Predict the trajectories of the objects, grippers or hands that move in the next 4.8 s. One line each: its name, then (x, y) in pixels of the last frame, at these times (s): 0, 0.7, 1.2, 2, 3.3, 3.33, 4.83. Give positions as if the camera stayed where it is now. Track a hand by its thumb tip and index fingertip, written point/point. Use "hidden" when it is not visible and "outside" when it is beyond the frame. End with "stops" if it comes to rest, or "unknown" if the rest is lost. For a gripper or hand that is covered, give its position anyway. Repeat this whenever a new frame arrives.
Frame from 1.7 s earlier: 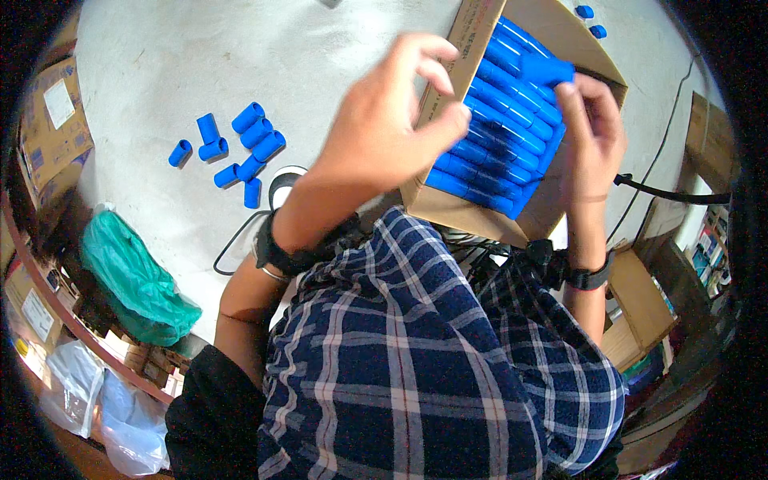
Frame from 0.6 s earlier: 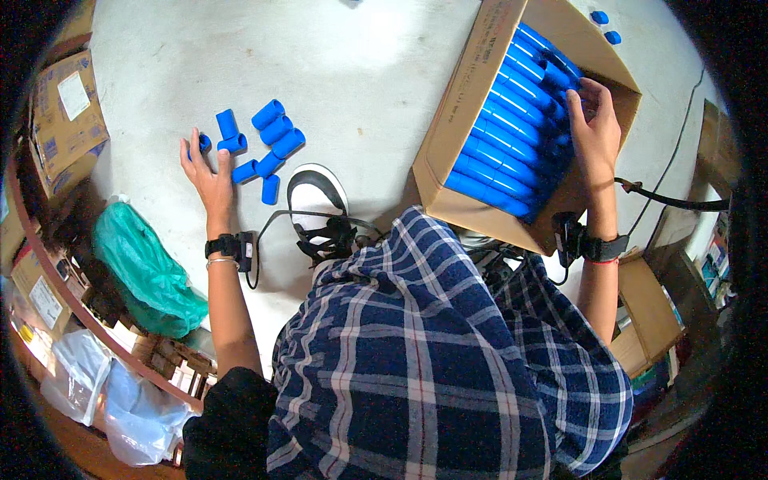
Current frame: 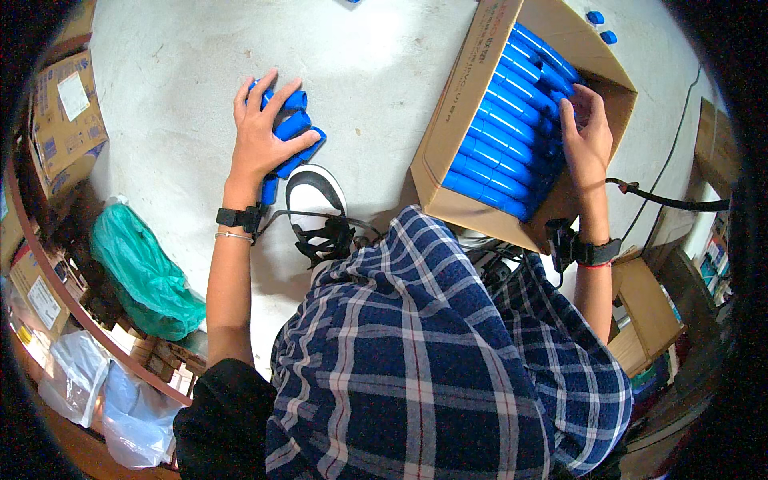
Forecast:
handful of blue pipe couplings: (278, 101) (321, 110) (325, 103) hidden hidden hidden hidden
blue pipe coupling: (311, 142) (345, 146) stops
blue pipe coupling: (293, 126) hidden hidden (317, 140) stops
left hand: (316, 134)/(299, 89) (329, 113)/(312, 107) (335, 109)/(317, 98) (453, 96)/(462, 72) (444, 98)/(451, 85) (443, 97)/(450, 84) (460, 68)/(449, 57)
right hand: (560, 99)/(573, 86) (551, 103)/(563, 86) (556, 102)/(567, 83) (588, 87)/(595, 86) (575, 108)/(583, 119) (574, 108)/(583, 118) (600, 95)/(610, 82)

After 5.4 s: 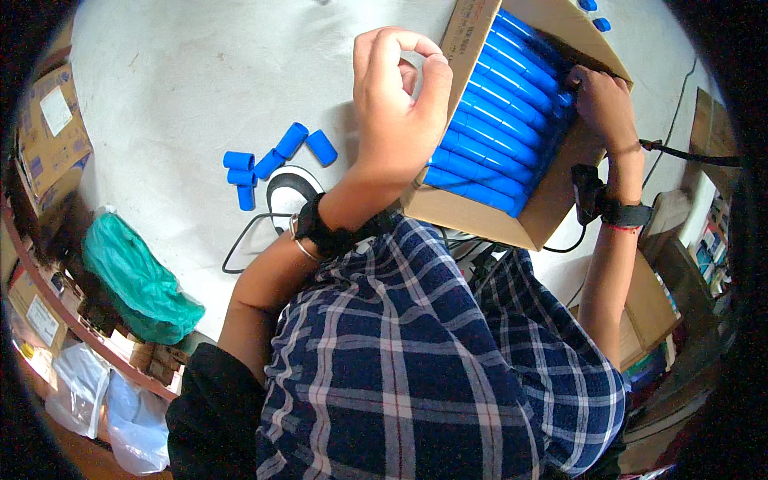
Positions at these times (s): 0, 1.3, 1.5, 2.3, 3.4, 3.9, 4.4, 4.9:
handful of blue pipe couplings: hidden (405, 131) (403, 130) (547, 25) (522, 44) hidden hidden hidden
handful of blue pipe couplings: (246, 173) (246, 173) (246, 173) (246, 173) (307, 120) (364, 94) (423, 125) (413, 126)
left hand: (438, 61)/(434, 55) (400, 41)/(394, 36) (397, 42)/(390, 35) (348, 22)/outside (349, 150)/(318, 103) (373, 116)/(380, 84) (420, 136)/(478, 49) (407, 97)/(455, 33)
right hand: (582, 84)/(572, 72) (451, 103)/(463, 49) (442, 112)/(457, 53) (533, 27)/(543, 0) (511, 51)/(516, 24) (523, 69)/(522, 42) (461, 106)/(460, 38) (544, 46)/(553, 38)

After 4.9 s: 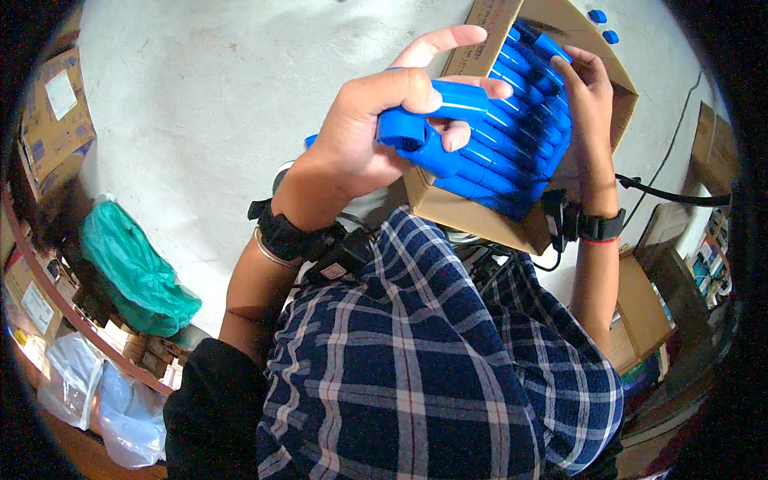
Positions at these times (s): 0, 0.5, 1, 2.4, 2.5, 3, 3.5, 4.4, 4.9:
handful of blue pipe couplings: (430, 124) (440, 125) (442, 125) (431, 126) (435, 123) (465, 128) (429, 93) (439, 107) (426, 100)
left hand: (426, 96)/(469, 38) (443, 101)/(485, 57) (443, 92)/(488, 63) (444, 71)/(484, 53) (449, 64)/(485, 54) (454, 60)/(485, 71) (469, 83)/(458, 52) (442, 94)/(453, 51) (426, 85)/(435, 39)
right hand: (551, 54)/(560, 47) (528, 59)/(528, 35) (531, 51)/(542, 28) (548, 69)/(548, 48) (544, 70)/(548, 48) (437, 171)/(466, 90) (564, 89)/(569, 57) (568, 84)/(569, 67) (585, 102)/(579, 74)

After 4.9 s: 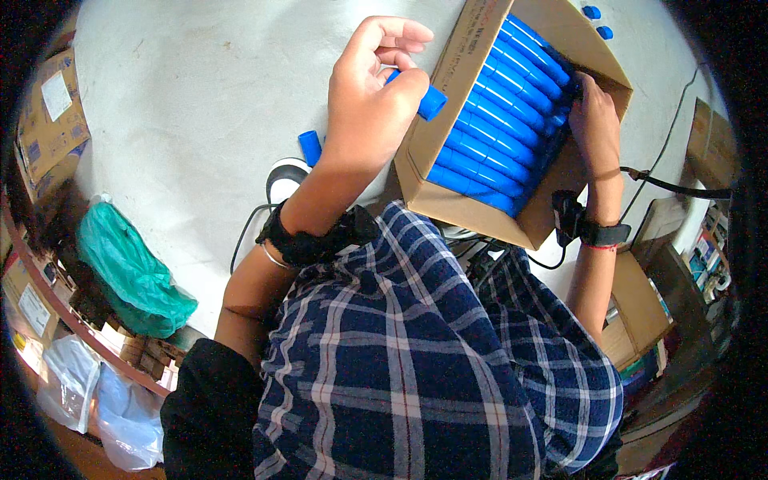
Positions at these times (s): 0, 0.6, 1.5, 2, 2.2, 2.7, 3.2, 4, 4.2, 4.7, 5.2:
handful of blue pipe couplings: (420, 96) (424, 109) (425, 113) (426, 117) (426, 118) (392, 105) (546, 102) (594, 82) (574, 83) (565, 79) (560, 77)
left hand: (420, 82)/(429, 36) (424, 92)/(435, 49) (421, 87)/(433, 47) (424, 89)/(434, 53) (422, 88)/(434, 54) (381, 81)/(387, 45) (556, 100)/(595, 88) (543, 76)/(550, 71) (535, 73)/(545, 69) (532, 67)/(550, 64) (527, 65)/(543, 65)
right hand: (580, 99)/(574, 71) (586, 93)/(578, 82) (557, 134)/(567, 110) (562, 133)/(568, 114) (573, 126)/(573, 109) (574, 117)/(575, 97) (535, 130)/(528, 88) (583, 97)/(597, 91) (579, 86)/(583, 82) (575, 86)/(572, 84) (572, 82)/(575, 65)

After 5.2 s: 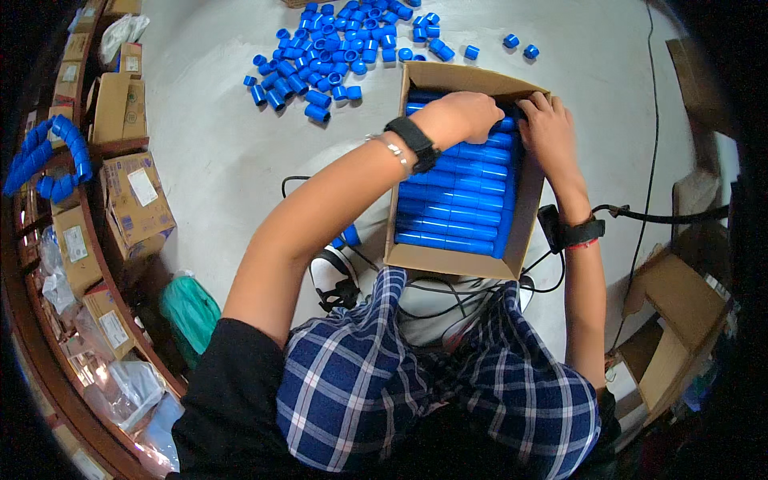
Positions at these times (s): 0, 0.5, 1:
blue pipe coupling: (338, 241) (340, 233) (342, 226)
left hand: (478, 127)/(497, 118) (364, 229)/(353, 193) (356, 246)/(357, 222)

